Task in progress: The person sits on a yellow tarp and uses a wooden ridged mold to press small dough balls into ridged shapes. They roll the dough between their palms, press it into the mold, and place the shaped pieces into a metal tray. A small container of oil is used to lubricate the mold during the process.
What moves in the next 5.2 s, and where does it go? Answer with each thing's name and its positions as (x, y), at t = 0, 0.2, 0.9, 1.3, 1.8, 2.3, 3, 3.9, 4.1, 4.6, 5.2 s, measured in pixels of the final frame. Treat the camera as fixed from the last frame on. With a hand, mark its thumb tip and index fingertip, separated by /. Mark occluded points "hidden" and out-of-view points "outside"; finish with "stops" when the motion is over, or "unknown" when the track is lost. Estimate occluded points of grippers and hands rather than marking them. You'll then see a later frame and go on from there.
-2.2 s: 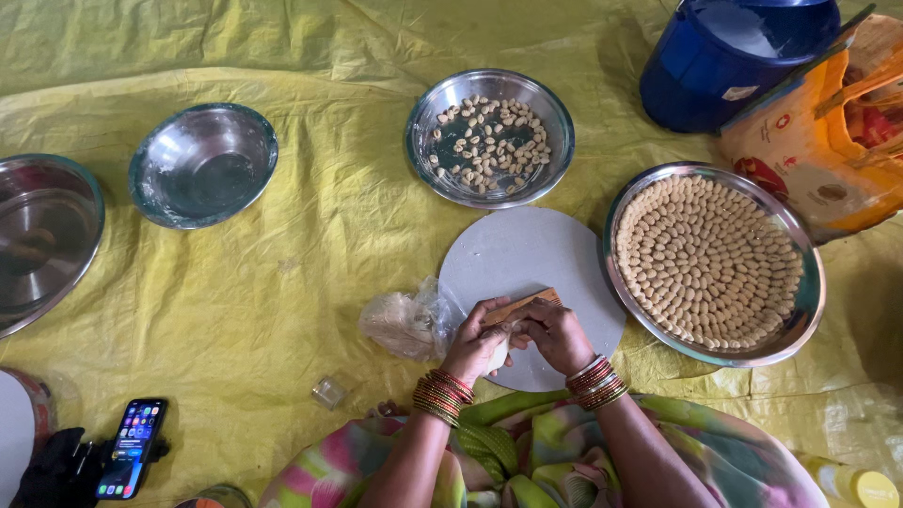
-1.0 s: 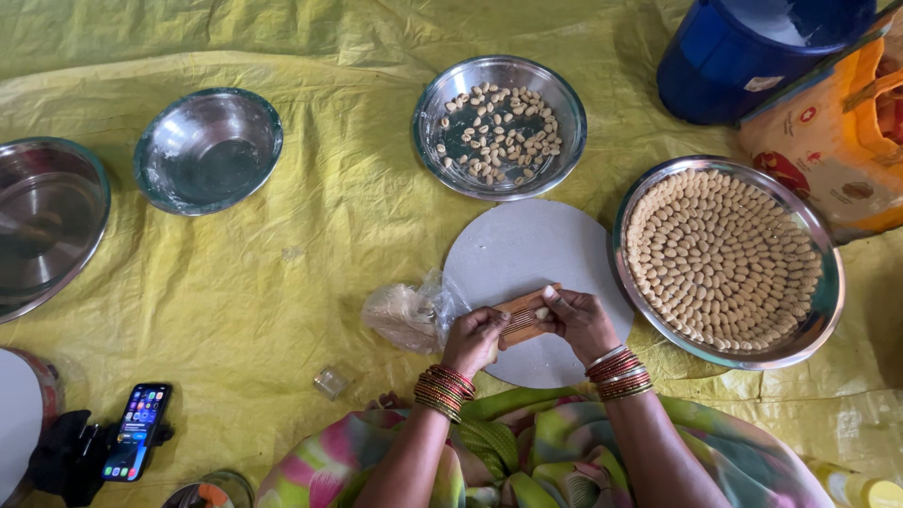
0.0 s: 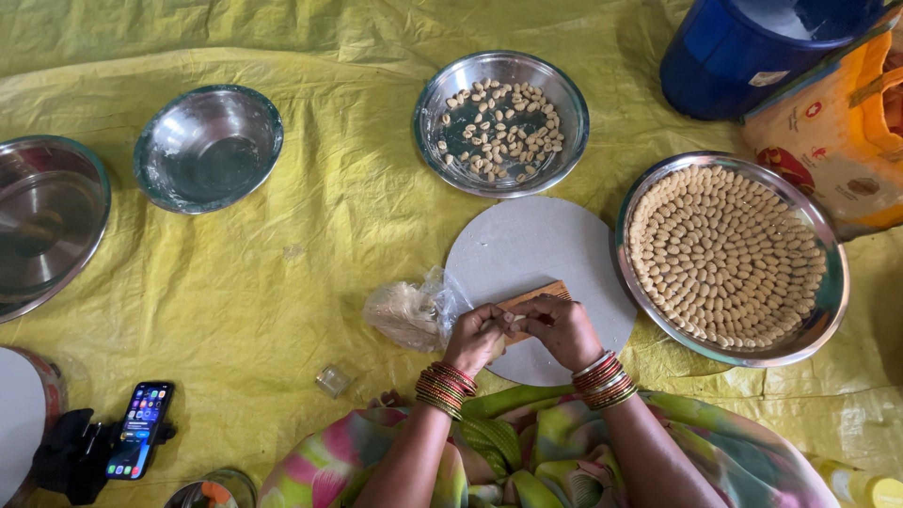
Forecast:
large dough lump: hidden (509, 327) (483, 339) (484, 344) (488, 317) (486, 330) (481, 324) hidden hidden hidden hidden
small dough piece: (515, 319) (520, 319) (574, 288) (567, 290) (558, 292) hidden hidden (547, 300) (539, 304) (543, 304) (549, 301)
left hand: (509, 317)/(513, 325) (509, 317)/(512, 323) (487, 320)/(480, 292) (479, 317)/(484, 329) (511, 326)/(490, 304) (500, 302)/(498, 324) (502, 314)/(505, 297) (484, 344)/(480, 325) (481, 343)/(480, 326) (485, 351)/(482, 324) (485, 355)/(481, 325)
right hand: (518, 324)/(514, 309) (522, 324)/(517, 314) (573, 287)/(576, 279) (567, 290)/(568, 286) (558, 293)/(558, 288) (562, 294)/(560, 288) (564, 296)/(562, 290) (546, 300)/(542, 288) (538, 305)/(542, 295) (542, 305)/(549, 293) (550, 301)/(557, 292)

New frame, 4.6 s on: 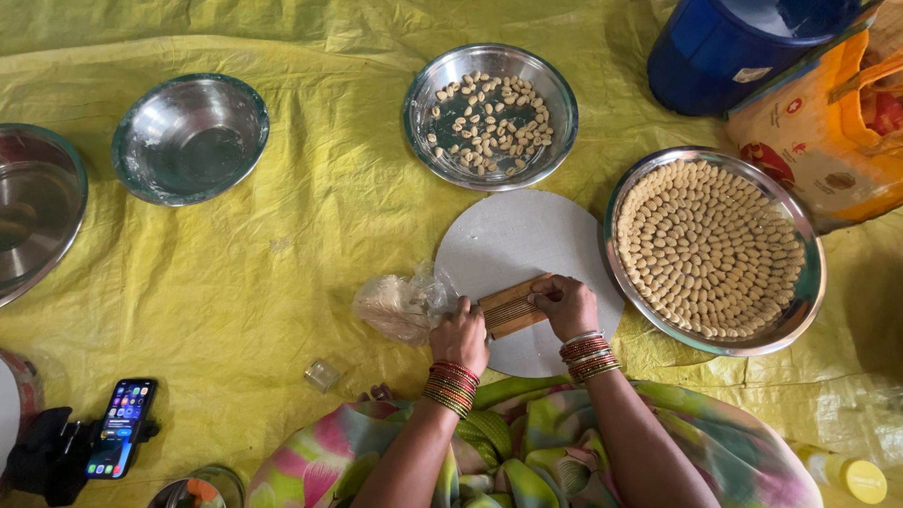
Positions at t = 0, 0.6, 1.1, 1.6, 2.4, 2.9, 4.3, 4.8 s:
small dough piece: (532, 298) (538, 295) (547, 290) (554, 291) (544, 286) hidden hidden hidden
left hand: (475, 345)/(472, 319) (475, 349)/(471, 319) (477, 345)/(472, 318) (477, 348)/(472, 321) (476, 348)/(470, 322) (476, 344)/(471, 320) (492, 292)/(516, 299) (508, 312)/(527, 339)
right hand: (532, 298)/(538, 286) (539, 295)/(546, 285) (553, 291)/(557, 284) (564, 293)/(560, 287) (545, 293)/(559, 284) (569, 277)/(563, 278) (510, 343)/(504, 309) (529, 333)/(513, 327)

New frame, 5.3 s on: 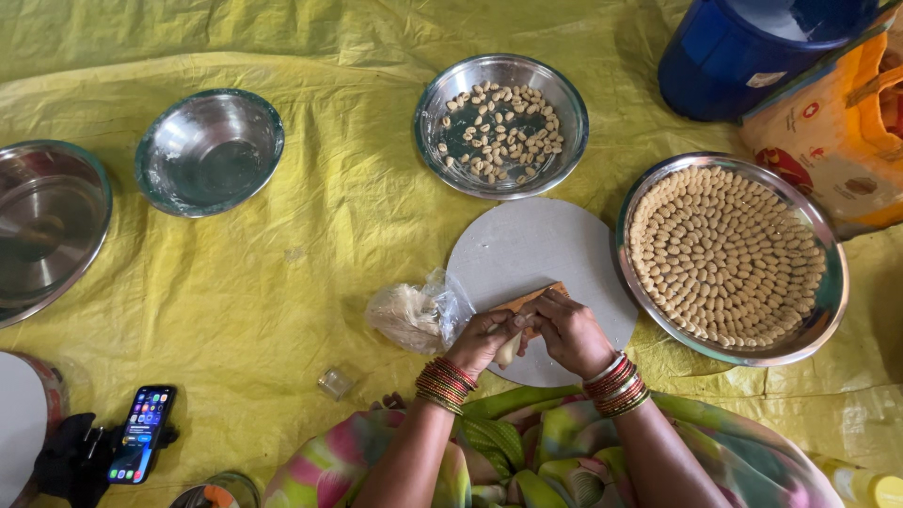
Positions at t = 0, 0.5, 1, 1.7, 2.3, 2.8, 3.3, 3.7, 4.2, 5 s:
small dough piece: hidden (578, 280) (575, 284) (572, 286) (543, 311) (517, 323) (523, 320) (530, 315) (542, 309) (550, 308)
left hand: (520, 317)/(526, 336) (501, 337)/(507, 287) (501, 350)/(481, 311) (471, 350)/(474, 324) stops
right hand: (535, 320)/(525, 313) (585, 281)/(580, 272) (582, 281)/(582, 278) (576, 283)/(568, 282) (534, 309)/(535, 304) (517, 323)/(520, 312) (524, 318)/(530, 309) (529, 313)/(536, 306) (546, 307)/(551, 301) (554, 299)/(565, 297)

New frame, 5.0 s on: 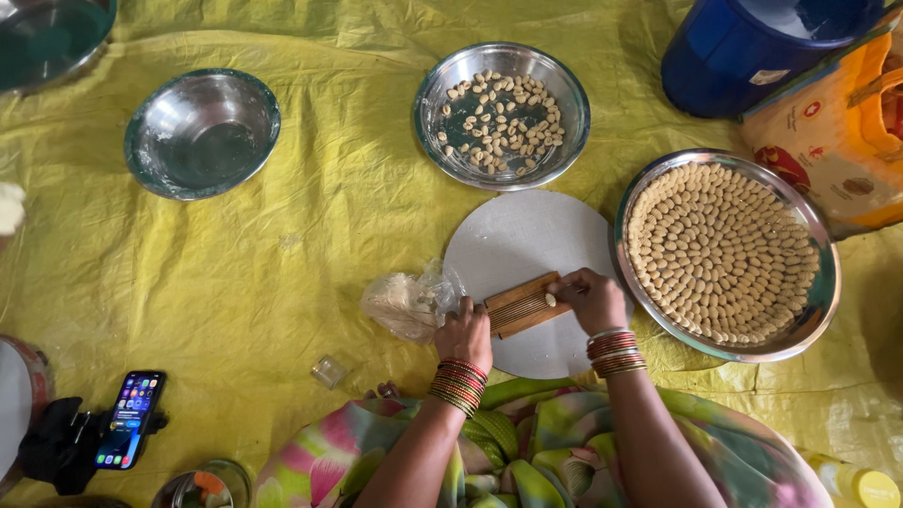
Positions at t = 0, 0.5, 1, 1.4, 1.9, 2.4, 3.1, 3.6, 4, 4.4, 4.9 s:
left hand: (477, 342)/(474, 319) (477, 339)/(474, 318) (476, 344)/(473, 320) (477, 345)/(474, 321) (475, 342)/(474, 325) (480, 336)/(479, 316) (495, 290)/(517, 296) (510, 296)/(536, 306) (519, 304)/(515, 281) (519, 315)/(511, 279) (509, 305)/(515, 316)
right hand: (555, 291)/(566, 289) (555, 299)/(560, 288) (563, 289)/(551, 285) (567, 275)/(551, 285) (550, 291)/(536, 294) (544, 298)/(552, 290) (507, 344)/(503, 310) (522, 326)/(515, 315) (527, 311)/(521, 304) (538, 299)/(534, 284) (522, 314)/(517, 303)

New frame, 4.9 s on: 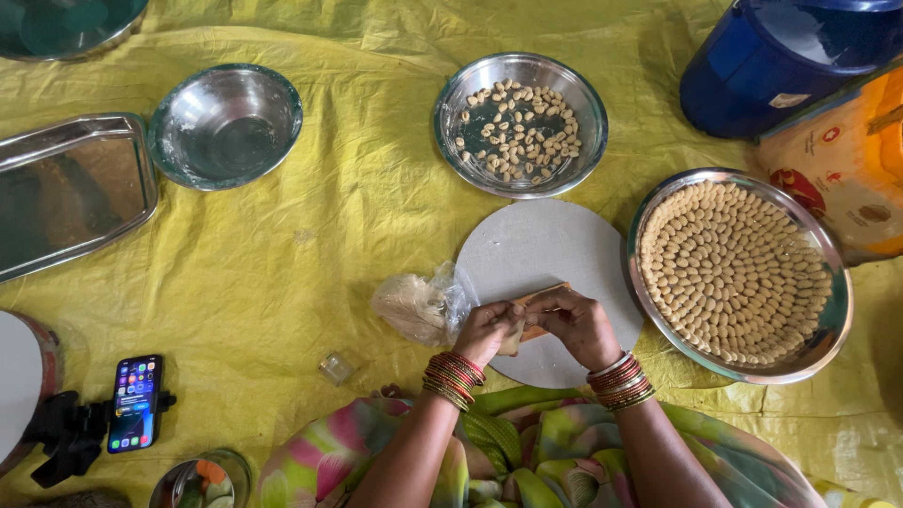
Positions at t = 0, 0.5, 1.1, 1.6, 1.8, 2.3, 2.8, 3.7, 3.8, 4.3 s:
large dough lump: (511, 340) (507, 342) (502, 338) (494, 348) (496, 341) hidden hidden hidden hidden hidden
small dough piece: (540, 312) (535, 317) (558, 292) (561, 293) (565, 295) (580, 290) (576, 288) (529, 320) (532, 318) (544, 312)
left hand: (519, 310)/(524, 321) (520, 320)/(522, 322) (507, 319)/(504, 303) (495, 320)/(505, 328) (500, 310)/(505, 330) (503, 347)/(487, 311) (482, 339)/(483, 326) stops
right hand: (533, 318)/(529, 308) (530, 330)/(530, 310) (562, 298)/(558, 283) (564, 292)/(560, 288) (570, 286)/(559, 288) (580, 287)/(579, 279) (580, 287)/(574, 286) (528, 320)/(535, 310) (531, 318)/(539, 307) (544, 314)/(551, 304)

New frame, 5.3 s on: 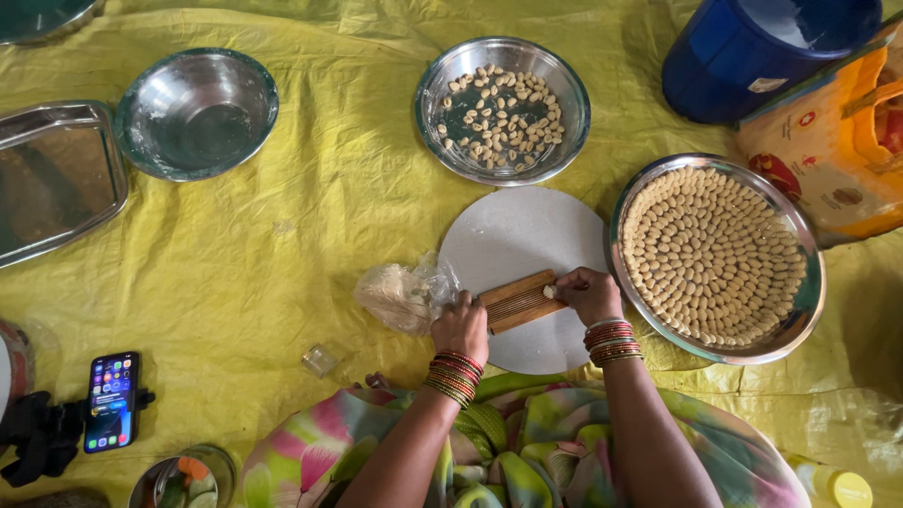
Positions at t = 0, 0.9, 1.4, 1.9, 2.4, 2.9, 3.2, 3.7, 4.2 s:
large dough lump: hidden hidden hidden hidden hidden (488, 318) (507, 339) (547, 383) (558, 405)
left hand: (473, 330)/(472, 315) (470, 331)/(469, 317) (470, 328)/(469, 316) (472, 333)/(471, 319) (479, 323)/(477, 317) (486, 275)/(502, 294) (527, 318)/(544, 320) (552, 347)/(571, 341) (575, 383)/(563, 335)
right hand: (561, 292)/(559, 285) (553, 290)/(557, 277) (553, 291)/(557, 274) (552, 297)/(558, 278) (581, 203)/(580, 188) (501, 355)/(498, 313) (523, 378)/(527, 345) (559, 384)/(554, 369) (587, 356)/(582, 345)

